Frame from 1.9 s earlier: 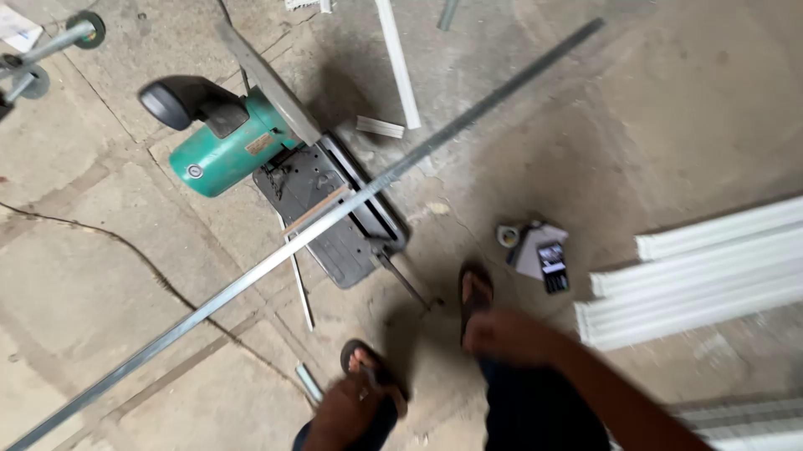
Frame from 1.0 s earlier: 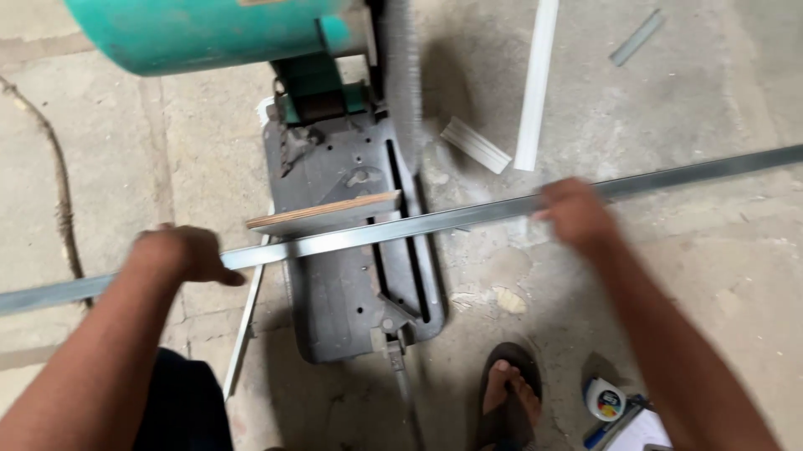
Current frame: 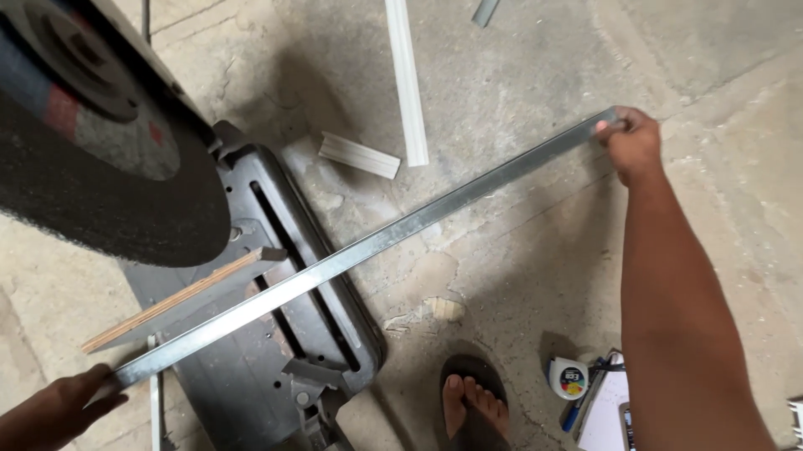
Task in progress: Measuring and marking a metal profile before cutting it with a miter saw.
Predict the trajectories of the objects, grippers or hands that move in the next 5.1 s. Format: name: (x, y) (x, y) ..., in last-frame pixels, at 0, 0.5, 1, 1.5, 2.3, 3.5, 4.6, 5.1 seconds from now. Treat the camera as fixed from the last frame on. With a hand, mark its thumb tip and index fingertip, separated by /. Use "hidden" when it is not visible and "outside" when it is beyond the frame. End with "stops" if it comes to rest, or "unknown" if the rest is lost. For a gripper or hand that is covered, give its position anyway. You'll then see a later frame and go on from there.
long galvanized metal profile: (351, 256) (349, 259) (311, 286) (264, 303) (256, 312) (277, 301) (299, 280) (534, 60)
left hand: (119, 404)/(123, 386) (121, 407)/(116, 405) (137, 394)/(135, 391) (97, 408)/(87, 395) (62, 437)/(50, 419) (24, 449)/(16, 431) (74, 419)/(57, 406) (198, 348)/(196, 320)
right hand: (597, 124)/(605, 112) (587, 124)/(601, 103) (472, 161)/(471, 143) (340, 289)/(372, 240) (342, 289)/(330, 229) (484, 192)/(503, 158) (392, 245)/(413, 215) (560, 385)/(577, 343)

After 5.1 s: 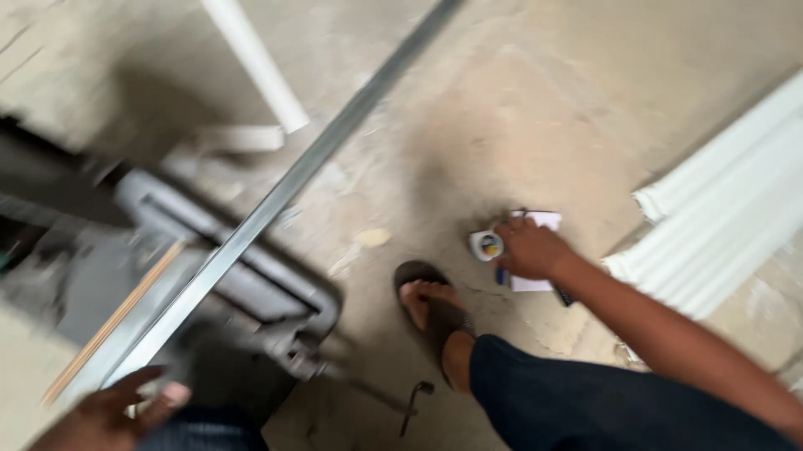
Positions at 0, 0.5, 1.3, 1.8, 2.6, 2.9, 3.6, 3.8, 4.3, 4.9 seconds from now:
tape measure: (487, 244) (459, 236) (533, 357) (554, 350) (618, 272) (612, 253) (613, 246) (610, 242) (638, 237) (629, 231)
left hand: (175, 392)/(158, 374) (435, 300)/(420, 279) (437, 231)/(420, 238) (578, 369)/(557, 344) (533, 310)/(526, 327) (522, 305)/(512, 325) (507, 312)/(501, 328) (505, 308)/(502, 324) (516, 302)/(507, 321) (510, 305)/(502, 322)
right hand: (498, 265)/(497, 230) (455, 259)/(467, 218) (533, 337)/(519, 333) (568, 337)/(546, 347) (588, 309)/(598, 313) (535, 298)/(522, 301) (590, 254)/(584, 258) (570, 265)/(561, 268) (531, 298)/(525, 304) (529, 298)/(524, 303)

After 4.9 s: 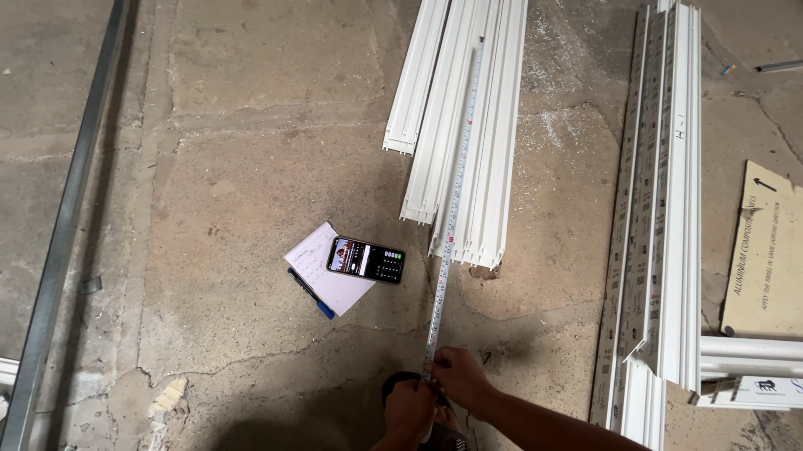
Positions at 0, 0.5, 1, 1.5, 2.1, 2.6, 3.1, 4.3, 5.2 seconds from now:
tape measure: (453, 219) (455, 232) (460, 224) (459, 206) (458, 197) (454, 194) (448, 245) (453, 258) (453, 259)
left hand: (426, 380)/(433, 406) (431, 405)/(430, 430) unknown
right hand: (428, 365)/(430, 373) (444, 329)/(442, 337) (449, 285)/(450, 298) (446, 310)/(443, 319) (444, 291)/(439, 299) (441, 306)/(435, 318) (460, 307)/(469, 284) (469, 307)/(454, 269) (466, 308)/(453, 272)

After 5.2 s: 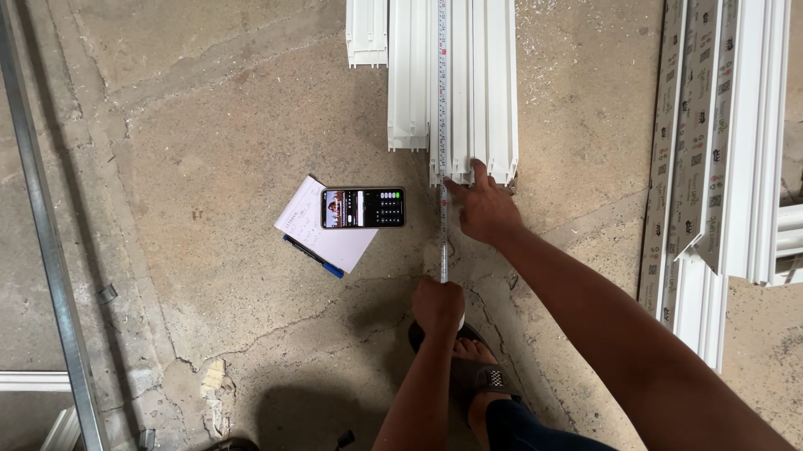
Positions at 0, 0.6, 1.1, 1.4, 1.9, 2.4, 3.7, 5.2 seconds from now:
tape measure: (443, 163) (442, 160) (443, 158) (442, 157) (443, 152) (462, 135) outside (122, 411)
left hand: (446, 286)/(444, 294) (446, 284)/(442, 291) (446, 283)/(442, 288) (445, 281)/(444, 291) (443, 283)/(440, 290) (448, 280)/(445, 285) outside outside
right hand: (468, 214)/(446, 179) (469, 214)/(448, 178) (468, 213)/(448, 177) (468, 211)/(446, 176) (463, 208)/(447, 172) (464, 176)/(447, 178) (64, 319)/(84, 320) (181, 450)/(186, 445)

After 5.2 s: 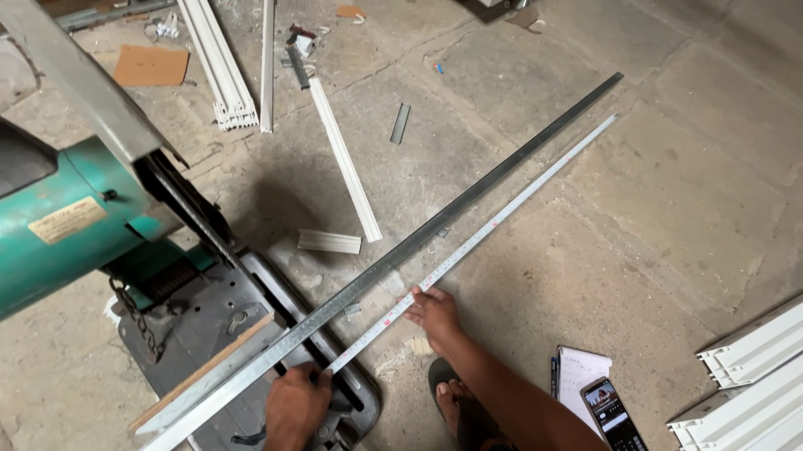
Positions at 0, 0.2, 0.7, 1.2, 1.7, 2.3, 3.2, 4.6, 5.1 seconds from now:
long galvanized metal profile: (358, 286) (358, 286) (358, 286) (358, 286) (358, 286) (358, 286) (358, 286) (280, 345) (265, 357)
tape measure: (464, 248) (474, 233) (471, 223) (453, 229) (453, 229) (460, 226) (454, 230) (406, 256) (384, 272)
left hand: (327, 371)/(318, 376) (311, 371)/(300, 374) (280, 376)/(269, 379) (306, 354)/(298, 360) (303, 353)/(295, 359) (305, 354)/(296, 361) (300, 357)/(290, 362) (263, 370)/(250, 374) (216, 406)/(202, 411)
right hand: (416, 287)/(411, 287) (464, 241)/(463, 246) (506, 195)/(504, 194) (470, 215)/(472, 209) (468, 221)/(471, 214) (470, 220)/(474, 214) (466, 227)/(468, 219) (401, 273)/(399, 269) (372, 298)/(367, 295)

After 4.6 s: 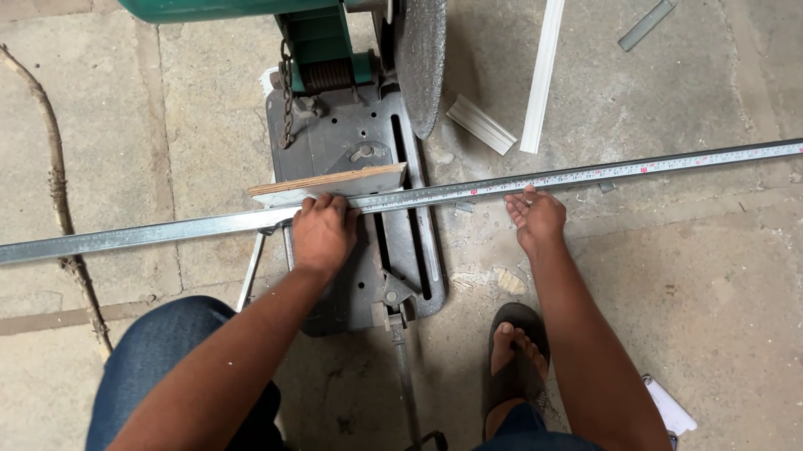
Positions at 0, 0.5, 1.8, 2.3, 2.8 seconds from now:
long galvanized metal profile: (383, 198) (364, 201) (281, 234) outside outside
tape measure: (552, 179) (519, 184) (459, 203) (367, 216) (380, 205)
left hand: (355, 211)/(342, 207) (305, 218)/(292, 215) (277, 244)/(274, 234) (321, 224)/(301, 205) (334, 234)/(307, 220)
right hand: (527, 194)/(526, 189) (485, 202)/(482, 196) (489, 207)/(481, 204) unknown

